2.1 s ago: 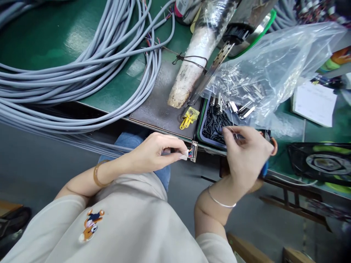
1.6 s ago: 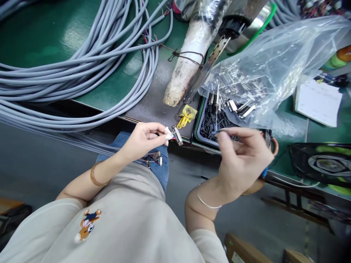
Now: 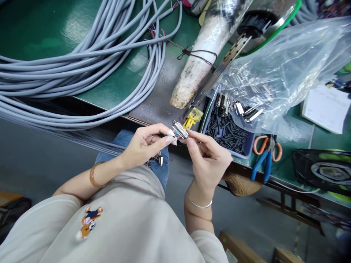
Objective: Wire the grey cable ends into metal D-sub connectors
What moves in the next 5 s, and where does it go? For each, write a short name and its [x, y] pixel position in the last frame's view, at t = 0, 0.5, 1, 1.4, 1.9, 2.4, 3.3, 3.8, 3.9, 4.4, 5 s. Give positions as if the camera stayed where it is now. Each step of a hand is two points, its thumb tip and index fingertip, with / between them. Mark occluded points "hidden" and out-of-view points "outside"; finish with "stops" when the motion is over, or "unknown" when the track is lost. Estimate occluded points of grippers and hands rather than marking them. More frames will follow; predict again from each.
grey cable with fitted D-sub connector: [178, 131] [176, 133] [175, 125] [178, 121] [181, 116] [181, 117] [181, 118] [182, 116] [182, 117] [181, 119] [177, 121]
thin solder wire: hidden hidden [211, 131] [207, 106] hidden hidden hidden hidden hidden [197, 111] [203, 106]
left hand: [177, 139]/[173, 139] [173, 141]/[171, 141] [179, 134]/[169, 134] [179, 128]/[172, 129] [176, 120]/[175, 123] [177, 122]/[175, 125] [176, 122]/[175, 124] [178, 120]/[176, 124] [177, 121]/[175, 125] [175, 125]/[174, 127] [178, 128]/[171, 128]
right hand: [187, 139]/[185, 131] [182, 140]/[182, 135] [219, 147]/[225, 135] [186, 134]/[188, 135] [186, 129]/[188, 130] [184, 128]/[188, 131] [181, 126]/[185, 130] [180, 124]/[184, 127] [180, 126]/[183, 129] [191, 128]/[192, 129] [184, 132]/[185, 133]

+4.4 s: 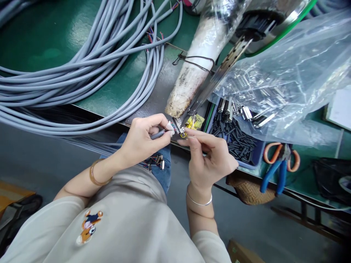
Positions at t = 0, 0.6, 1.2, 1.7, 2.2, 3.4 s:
thin solder wire: [194, 119] [200, 113] [200, 112] [202, 114] [199, 113] [199, 112]
right hand: [188, 137]/[188, 138] [181, 140]/[182, 142] [182, 136]/[184, 138] [181, 138]/[183, 144] [180, 137]/[183, 141] [179, 137]/[181, 141]

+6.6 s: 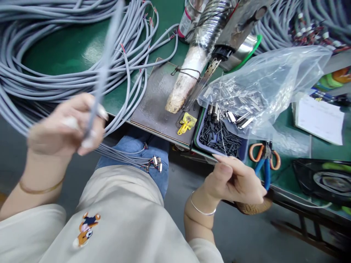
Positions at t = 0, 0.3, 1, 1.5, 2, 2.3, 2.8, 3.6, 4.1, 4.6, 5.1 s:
grey cable with stripped coloured wires: [94, 110] [188, 183] [158, 142] [173, 150] [167, 141] [170, 145] [165, 143] [168, 142] [168, 137] [167, 140] [166, 137]
thin solder wire: [222, 135] [233, 138] [201, 124] [203, 125] [202, 123] [198, 119] [203, 127] [195, 120] [195, 121] [195, 118] [192, 119]
left hand: [94, 122]/[115, 127] [182, 202]/[187, 194] [159, 145]/[161, 142] [169, 153]/[170, 156] [172, 142]/[167, 147] [176, 145]/[169, 149] [172, 147]/[166, 148] [169, 145]/[170, 146] [174, 142]/[173, 142] [172, 143]/[173, 143] [170, 142]/[170, 137]
right hand: [224, 163]/[216, 154] [310, 167]/[274, 160] [194, 140]/[190, 141] [218, 142]/[210, 139] [191, 142]/[187, 141] [177, 143]/[175, 139] [219, 141]/[209, 151] [177, 141]/[174, 142] [186, 138]/[184, 138] [178, 138]/[176, 139] [175, 140]/[174, 141]

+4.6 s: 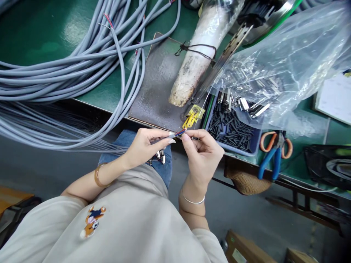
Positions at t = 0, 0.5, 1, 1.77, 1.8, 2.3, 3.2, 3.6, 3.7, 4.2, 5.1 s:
grey cable with stripped coloured wires: [171, 137] [169, 134] [169, 137] [169, 140] [169, 140] [169, 143] [170, 144] [170, 141] [169, 141] [171, 138] [165, 136]
thin solder wire: [204, 110] [201, 112] [202, 112] [203, 112] [203, 112] [203, 111] [202, 111] [203, 112] [203, 112] [200, 112] [204, 117]
left hand: [176, 141]/[178, 140] [175, 139]/[174, 133] [173, 140]/[176, 138] [174, 143]/[178, 140] [174, 143]/[177, 140] [174, 145]/[177, 142] [173, 146]/[175, 145] [173, 144]/[175, 144] [174, 144]/[175, 142] [177, 141]/[177, 139] [177, 137]/[164, 139]
right hand: [183, 134]/[181, 135] [181, 137]/[179, 138] [184, 134]/[180, 136] [183, 136]/[182, 137] [183, 136]/[182, 137] [182, 137]/[182, 138] [182, 138]/[181, 140] [182, 138]/[181, 139] [182, 138]/[180, 140] [182, 137]/[181, 143] [195, 138]/[191, 140]

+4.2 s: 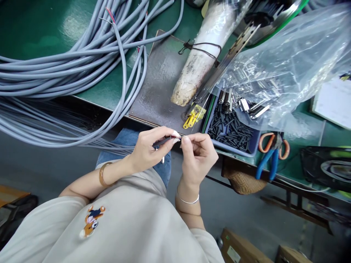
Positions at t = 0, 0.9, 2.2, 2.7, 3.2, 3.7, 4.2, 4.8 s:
grey cable with stripped coloured wires: [172, 137] [167, 135] [194, 197] [156, 129] [161, 128] [166, 129] [169, 130] [171, 123]
metal D-sub connector: hidden hidden hidden hidden [259, 125] [253, 118] [204, 142] [184, 124]
metal D-sub connector: hidden hidden hidden hidden [250, 120] [238, 120] stops
thin solder wire: [202, 112] [207, 117] [246, 134] hidden hidden hidden [229, 118] [212, 107]
left hand: [178, 140]/[178, 139] [179, 137]/[165, 138] [185, 189]/[190, 199] [165, 133]/[157, 132] [169, 134]/[160, 132] [175, 135]/[166, 133] [178, 135]/[167, 135] [180, 127]/[170, 128]
right hand: [184, 136]/[182, 143] [197, 138]/[193, 140] [259, 161]/[263, 146] [232, 112]/[230, 114] [282, 118]/[281, 124] [273, 105]/[277, 114] [216, 141]/[223, 147] [185, 133]/[187, 137]

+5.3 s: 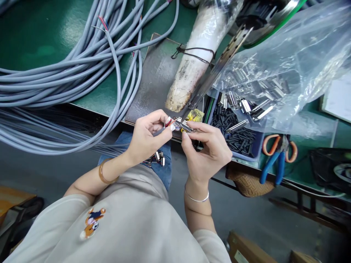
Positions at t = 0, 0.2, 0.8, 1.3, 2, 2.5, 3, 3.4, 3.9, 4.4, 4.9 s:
grey cable with stripped coloured wires: [167, 125] [168, 124] [168, 125] [168, 124] [167, 126] [168, 126] [167, 132] [166, 131] [167, 127] [167, 123] [169, 123]
metal D-sub connector: [183, 126] [184, 125] [183, 125] [182, 125] [184, 124] [185, 124] [184, 129] [177, 134] [180, 126] [181, 123] [185, 124]
left hand: [177, 129]/[170, 131] [179, 129]/[170, 131] [179, 128]/[170, 130] [176, 128]/[167, 130] [174, 125]/[172, 130] [175, 125]/[175, 130] [179, 135]/[169, 135] [180, 137]/[166, 135] [176, 132]/[167, 132] [175, 126]/[167, 129] [180, 127]/[168, 130]
right hand: [185, 132]/[185, 137] [185, 131]/[184, 136] [183, 133]/[183, 136] [182, 133]/[185, 140] [180, 130]/[183, 137] [178, 129]/[182, 136] [184, 134]/[186, 141] [230, 153]/[252, 149] [181, 137]/[182, 139] [182, 135]/[184, 138] [183, 133]/[184, 136]

